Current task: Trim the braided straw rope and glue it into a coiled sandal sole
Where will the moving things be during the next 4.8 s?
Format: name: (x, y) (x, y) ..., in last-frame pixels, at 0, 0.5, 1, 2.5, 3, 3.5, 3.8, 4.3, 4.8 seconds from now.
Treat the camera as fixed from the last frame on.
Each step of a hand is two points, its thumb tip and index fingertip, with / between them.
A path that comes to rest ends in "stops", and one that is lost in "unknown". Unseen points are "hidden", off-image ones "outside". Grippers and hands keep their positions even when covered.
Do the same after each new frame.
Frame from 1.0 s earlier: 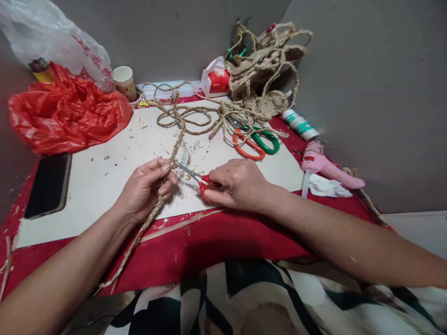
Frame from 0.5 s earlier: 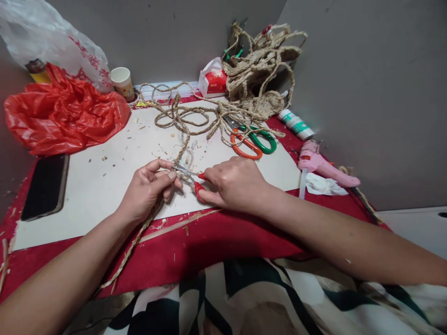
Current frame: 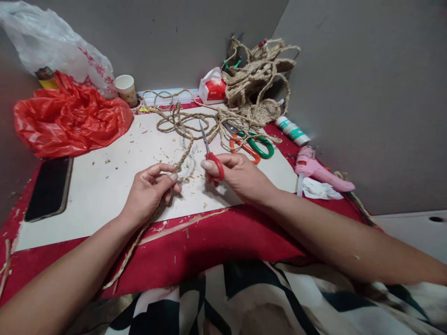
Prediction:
small red-handled scissors: (209, 154) (204, 136) (222, 127) (200, 179) (200, 181) (203, 179) (204, 178) (207, 178) (210, 175)
long braided straw rope: (184, 158) (184, 162) (190, 157) (189, 148) stops
left hand: (181, 176)/(177, 173) (179, 170)/(186, 191) (183, 179)/(191, 174) (175, 176)/(182, 164) (178, 173)/(180, 160) (179, 174)/(183, 161) stops
right hand: (197, 165)/(211, 182) (199, 134)/(194, 150) (213, 120)/(207, 136) (209, 179)/(205, 211) (207, 178)/(201, 212) (208, 173)/(208, 207) (207, 173)/(212, 203) (210, 175)/(222, 203) (213, 168)/(225, 201)

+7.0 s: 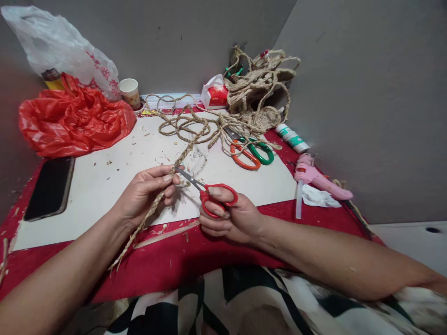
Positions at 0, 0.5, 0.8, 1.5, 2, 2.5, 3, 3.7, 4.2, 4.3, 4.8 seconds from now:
long braided straw rope: (185, 154) (185, 157) (186, 158) (184, 155) (189, 157) (186, 154) (175, 151) (184, 156) (180, 154) (184, 154) (188, 154)
left hand: (177, 181)/(180, 173) (175, 178)/(175, 173) (174, 176)/(180, 173) (177, 178)/(177, 169) (180, 182)/(181, 169) (176, 180)/(179, 168) (169, 175)/(172, 160) (173, 175)/(178, 170) (174, 176)/(175, 166) (174, 177)/(176, 167) (177, 181)/(179, 167)
right hand: (208, 190)/(222, 213) (197, 193)/(207, 216) (198, 191)/(218, 209) (207, 193)/(215, 220) (210, 184)/(219, 211) (212, 184)/(226, 206) (197, 200)/(215, 218) (189, 203)/(217, 212) (211, 195)/(217, 223) (212, 192)/(215, 221) (213, 178)/(219, 212)

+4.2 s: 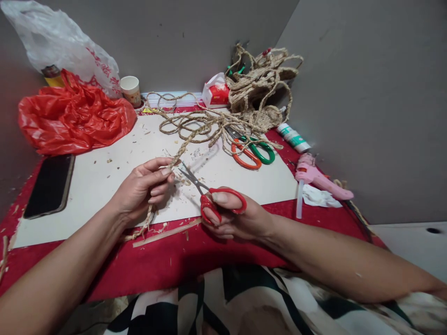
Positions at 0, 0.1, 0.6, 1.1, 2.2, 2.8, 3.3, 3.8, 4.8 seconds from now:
small red-handled scissors: (205, 193) (204, 190) (207, 183) (205, 182) (195, 194) (195, 196) (196, 197) (204, 181) (203, 188)
long braided straw rope: (181, 152) (185, 152) (189, 152) (188, 152) (186, 156) (188, 158) (187, 156) (186, 155) (194, 160)
left hand: (175, 174)/(176, 164) (175, 175)/(176, 165) (178, 179)/(180, 165) (178, 178)/(179, 163) (175, 172)/(179, 162) (181, 175)/(184, 184) (179, 175)/(186, 175) stops
right hand: (213, 194)/(218, 222) (213, 191)/(216, 220) (215, 176)/(220, 210) (208, 181)/(220, 204) (188, 206)/(211, 217) (186, 210)/(217, 212) (187, 213)/(217, 215) (200, 192)/(220, 195) (206, 197)/(218, 199)

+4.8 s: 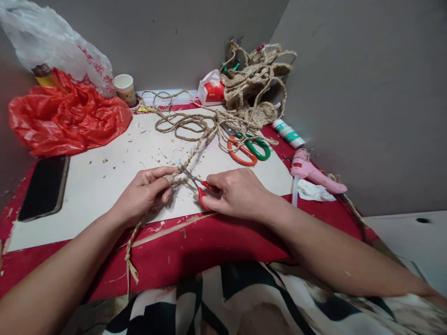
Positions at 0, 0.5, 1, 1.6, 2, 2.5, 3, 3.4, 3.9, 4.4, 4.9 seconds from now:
small red-handled scissors: (200, 186) (201, 187) (200, 177) (197, 186) (199, 182) (199, 191) (202, 175) (197, 181) (197, 183) (197, 183) (197, 188)
long braided straw rope: (189, 158) (193, 161) (187, 152) (189, 158) (192, 156) (197, 163) (180, 153) (185, 155) (185, 155) (187, 156) (190, 159)
left hand: (177, 178)/(184, 174) (177, 178)/(184, 176) (170, 174)/(175, 169) (173, 177)/(180, 174) (176, 178)/(181, 173) (182, 181)/(187, 182) (168, 171)/(169, 168) (168, 175)/(171, 169) (169, 176)/(172, 171) (174, 177)/(176, 171) (179, 178)/(180, 177)
right hand: (203, 195)/(215, 196) (206, 195)/(218, 200) (204, 188)/(217, 190) (198, 193)/(208, 192) (202, 190)/(212, 191) (203, 199)/(214, 197) (206, 185)/(218, 191) (201, 189)/(214, 191) (200, 191)/(212, 193) (201, 192)/(212, 195) (203, 195)/(213, 196)

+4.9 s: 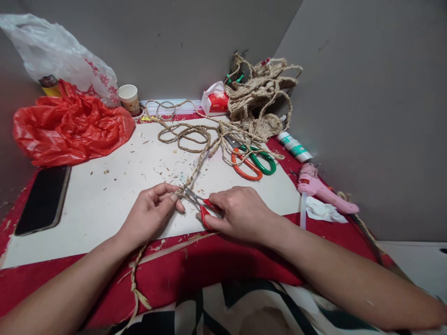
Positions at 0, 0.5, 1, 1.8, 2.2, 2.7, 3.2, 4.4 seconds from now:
small red-handled scissors: (200, 204) (203, 207) (209, 188) (202, 198) (202, 202) (206, 205) (204, 209) (210, 195)
long braided straw rope: (193, 175) (195, 178) (188, 173) (193, 173) (195, 175) (195, 178) (189, 177) (187, 168)
left hand: (182, 195)/(183, 193) (182, 198)/(184, 198) (169, 187)/(174, 183) (175, 186)/(182, 183) (178, 190)/(183, 189) (174, 191)/(180, 188) (170, 184)/(172, 185) (176, 188)/(182, 184)
right hand: (206, 212)/(217, 212) (208, 213)/(219, 218) (211, 197)/(227, 204) (206, 209)/(219, 211) (208, 212)/(221, 215) (214, 214)/(231, 220) (202, 226)/(228, 220) (206, 210)/(232, 212)

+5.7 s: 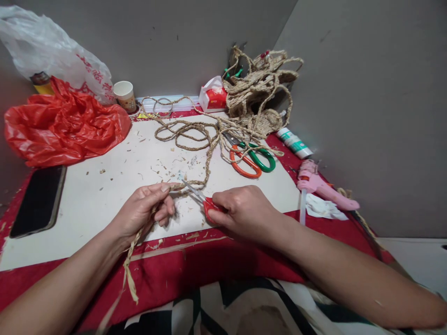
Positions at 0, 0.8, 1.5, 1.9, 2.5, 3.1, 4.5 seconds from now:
small red-handled scissors: (205, 201) (208, 193) (208, 193) (207, 211) (214, 183) (207, 213) (208, 203)
long braided straw rope: (193, 182) (189, 174) (189, 174) (187, 177) (185, 163) (185, 169) (189, 176)
left hand: (175, 188)/(186, 189) (172, 185)/(176, 198) (171, 184)/(179, 184) (168, 183)/(178, 182) (170, 187)/(180, 188) (172, 188)/(170, 183) (175, 192)/(177, 187)
right hand: (210, 207)/(222, 214) (213, 201)/(225, 207) (215, 201)/(228, 207) (209, 225)/(234, 223) (200, 194)/(231, 201) (204, 233)/(230, 235) (214, 194)/(225, 228)

